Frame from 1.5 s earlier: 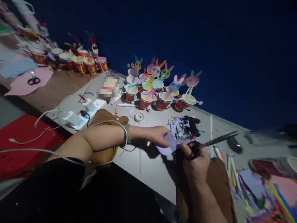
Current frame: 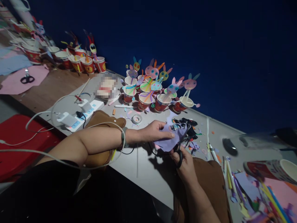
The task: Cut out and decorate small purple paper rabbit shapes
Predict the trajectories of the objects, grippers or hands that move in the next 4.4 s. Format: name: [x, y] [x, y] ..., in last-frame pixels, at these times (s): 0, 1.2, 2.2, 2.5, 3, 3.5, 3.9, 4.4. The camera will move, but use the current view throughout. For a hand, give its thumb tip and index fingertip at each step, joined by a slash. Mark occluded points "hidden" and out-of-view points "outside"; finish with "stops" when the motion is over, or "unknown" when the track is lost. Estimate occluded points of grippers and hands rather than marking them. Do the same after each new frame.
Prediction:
light purple paper sheet: [170, 137] [169, 134] [169, 131] stops
left hand: [179, 137]/[171, 136] [179, 136]/[170, 133] [175, 133]/[167, 131] [174, 134]/[167, 133] [175, 134]/[166, 133] [177, 134]/[167, 132] [176, 133]/[168, 130] [176, 122]/[170, 126]

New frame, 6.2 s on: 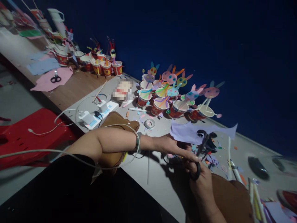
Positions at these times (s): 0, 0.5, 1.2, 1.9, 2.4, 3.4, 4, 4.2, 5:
black-handled scissors: [199, 156] [192, 158] [192, 156] [192, 158] stops
light purple paper sheet: [193, 133] [187, 132] [181, 132] [181, 132] [181, 134] [182, 132] [184, 130] [185, 129] [189, 126]
right hand: [187, 160]/[189, 170] [182, 160]/[183, 167] [181, 159]/[181, 165] [183, 161]/[181, 167] [183, 161]/[180, 166] [184, 162]/[183, 167] stops

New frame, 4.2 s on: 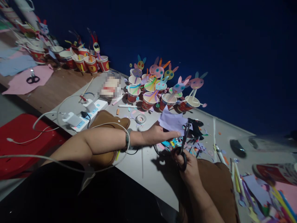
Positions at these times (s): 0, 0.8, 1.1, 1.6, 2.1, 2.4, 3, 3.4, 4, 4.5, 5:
light purple paper sheet: [173, 121] [176, 118] [177, 117] [174, 111] [180, 121] [180, 121] [180, 121] [183, 120] [187, 121] stops
left hand: [186, 136]/[174, 137] [183, 132]/[171, 135] [185, 132]/[172, 134] [178, 123]/[170, 125] [175, 135]/[173, 133] [174, 135]/[171, 134] [174, 135]/[171, 134] [182, 137]/[173, 133] [182, 139]/[171, 134] stops
right hand: [174, 153]/[175, 159] [173, 153]/[174, 158] [173, 152]/[174, 159] [173, 158]/[173, 160] [175, 159]/[174, 162] [175, 159]/[175, 162] [175, 160]/[175, 163] [176, 158]/[176, 162] stops

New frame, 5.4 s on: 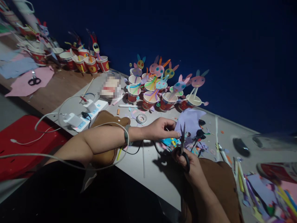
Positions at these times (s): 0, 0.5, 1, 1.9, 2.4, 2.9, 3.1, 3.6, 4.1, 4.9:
light purple paper sheet: [191, 121] [193, 123] [193, 124] [197, 127] [196, 129] [197, 130] [197, 131] [198, 135] [198, 136] [192, 145]

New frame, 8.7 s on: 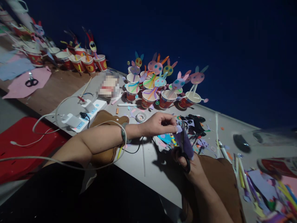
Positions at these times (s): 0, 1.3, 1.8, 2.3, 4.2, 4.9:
black-handled scissors: [183, 149] [183, 148] [182, 148] [182, 148] [192, 138] [210, 156]
light purple paper sheet: [186, 143] [186, 144] [186, 144] [186, 144] [196, 157] [196, 157]
left hand: [183, 131]/[173, 130] [183, 133]/[176, 131] [180, 131]/[176, 132] [179, 131]/[175, 132] [127, 142]/[126, 141] [125, 142]/[125, 143]
right hand: [178, 156]/[177, 160] [177, 156]/[177, 158] [177, 156]/[177, 159] [176, 155]/[176, 159] [180, 141]/[180, 147] [192, 157]/[202, 162]

